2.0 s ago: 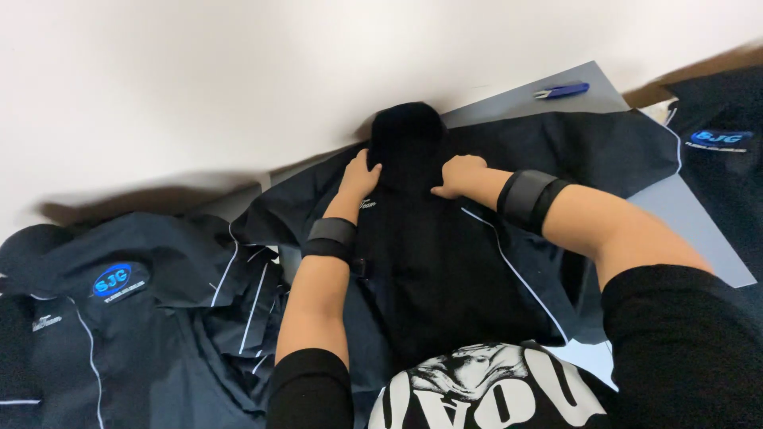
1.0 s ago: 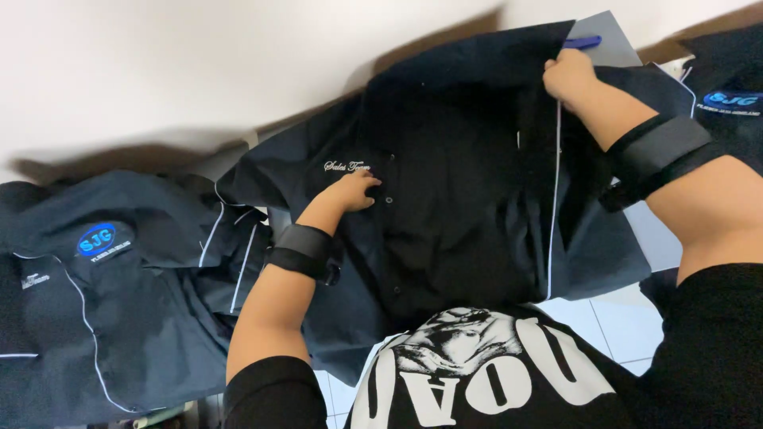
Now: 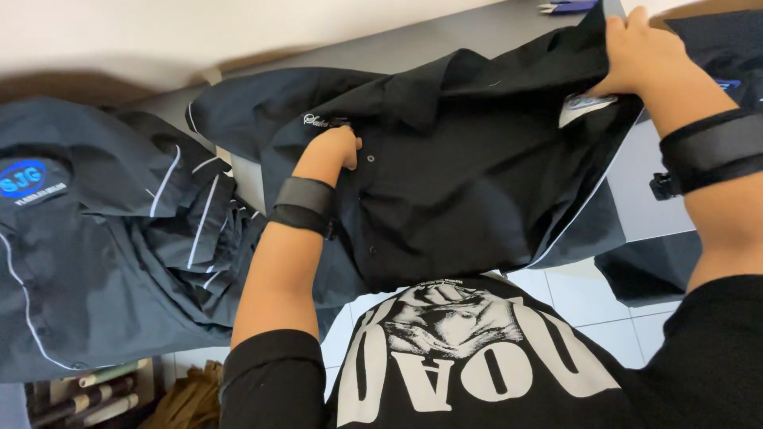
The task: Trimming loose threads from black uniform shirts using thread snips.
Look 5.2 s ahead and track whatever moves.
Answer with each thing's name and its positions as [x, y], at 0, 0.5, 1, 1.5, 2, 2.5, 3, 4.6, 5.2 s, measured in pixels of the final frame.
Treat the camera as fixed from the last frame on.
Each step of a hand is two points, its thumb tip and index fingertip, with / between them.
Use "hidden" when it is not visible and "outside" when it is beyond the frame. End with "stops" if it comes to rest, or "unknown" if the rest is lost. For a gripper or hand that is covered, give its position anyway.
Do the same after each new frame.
black Sales Team uniform shirt: [429, 173] [438, 172] [438, 179] [441, 182] [445, 187] [453, 195] [456, 187] [454, 175] [454, 175]
blue thread snips: [565, 7] [565, 7] [565, 7] [565, 7] [565, 7] [565, 7] [565, 7] outside outside
left hand: [352, 165]/[355, 145] [357, 172]/[364, 146] [355, 174]/[361, 150] [359, 178]/[365, 151] [362, 179]/[370, 155] [366, 184]/[373, 159] [375, 204]/[374, 174] unknown
right hand: [593, 92]/[621, 27] [578, 154]/[593, 122] [660, 133]/[654, 127] [674, 116]/[695, 105] [607, 221]/[624, 200] [644, 215]/[648, 209] [745, 189]/[740, 184] outside [686, 128]/[670, 110]

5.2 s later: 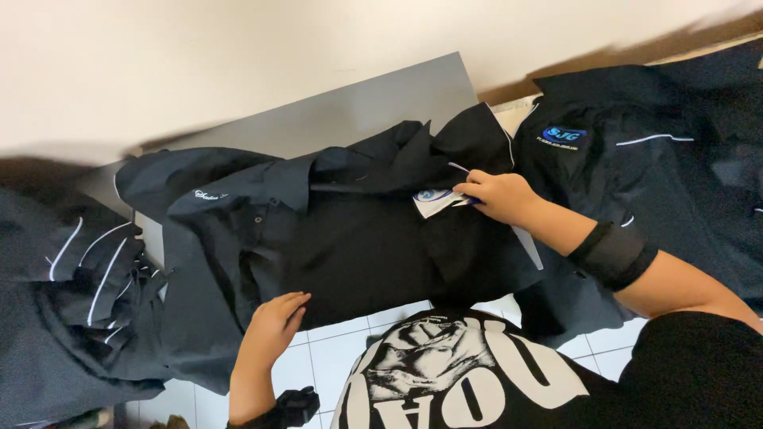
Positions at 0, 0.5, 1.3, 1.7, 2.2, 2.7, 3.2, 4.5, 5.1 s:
black Sales Team uniform shirt: [346, 238] [346, 238] [339, 235] [331, 244] [331, 235] stops
blue thread snips: [471, 199] [455, 210] [493, 227] [524, 229] [492, 228] [453, 223] [440, 223] [431, 226] [494, 183]
left hand: [304, 310]/[306, 295] [345, 278]/[352, 269] [434, 216]/[447, 208] [429, 217]/[429, 217] [422, 213]/[421, 210] [417, 211]/[416, 209] [416, 210]/[414, 207] [415, 205]/[412, 204] [350, 307]/[339, 308]
right hand: [473, 206]/[458, 193] [467, 201]/[465, 191] [484, 217]/[485, 208] [505, 221]/[506, 212] [480, 227]/[478, 208] [450, 223]/[448, 206] [443, 221]/[442, 209] [431, 228]/[431, 214] [487, 186]/[491, 168]

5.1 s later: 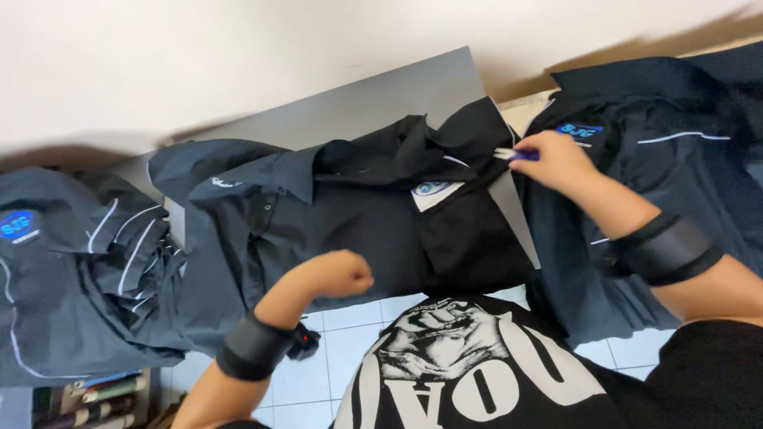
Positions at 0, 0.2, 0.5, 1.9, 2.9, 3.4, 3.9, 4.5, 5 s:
black Sales Team uniform shirt: [352, 214] [352, 214] [352, 214] [392, 237] [373, 217] [375, 215] [374, 224] [385, 243] [381, 232]
blue thread snips: [517, 155] [516, 108] [503, 80] [393, 144] [353, 104] [333, 79] [361, 76] [391, 73] [421, 154]
left hand: [370, 285]/[359, 286] [340, 332]/[329, 339] [332, 349]/[335, 323] [273, 311]/[271, 292] [292, 304]/[301, 283] [271, 306]/[266, 286] [205, 299]/[214, 308] [187, 284]/[170, 274] [230, 307]/[225, 290]
right hand: [511, 167]/[515, 150] [511, 119]/[517, 103] [499, 90]/[502, 77] [403, 156]/[387, 140] [349, 121]/[348, 109] [321, 95]/[339, 87] [320, 83]/[332, 67] [384, 94]/[394, 88] [424, 170]/[422, 155]

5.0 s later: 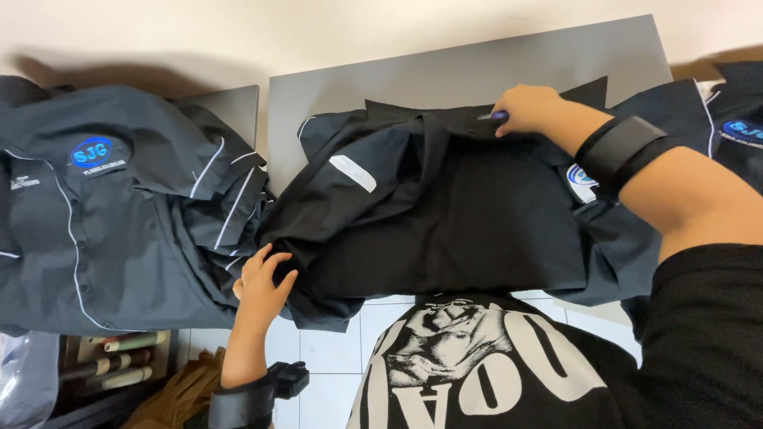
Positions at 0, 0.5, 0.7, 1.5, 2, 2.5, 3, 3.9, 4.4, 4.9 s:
black Sales Team uniform shirt: [453, 203] [447, 193] [447, 193] [447, 193] [443, 179] [473, 191] [472, 194] [452, 224] [453, 224] [447, 216]
blue thread snips: [496, 117] [482, 126] [474, 124] [630, 192] [697, 241] [658, 239] [683, 177] [360, 156] [348, 133] [413, 165]
left hand: [294, 275]/[288, 257] [291, 276]/[284, 258] [290, 274]/[283, 258] [304, 285]/[300, 270] [327, 255]/[323, 232] [307, 242]/[294, 188] [284, 243]/[277, 205] [302, 272]/[303, 217] [297, 272]/[301, 227] [283, 262]/[307, 218]
right hand: [499, 135]/[496, 118] [494, 126]/[498, 119] [492, 120]/[494, 120] [614, 208]/[621, 205] [674, 246]/[698, 257] [652, 244]/[662, 241] [669, 183]/[677, 186] [370, 161]/[365, 160] [348, 151]/[349, 144] [417, 173]/[396, 151]

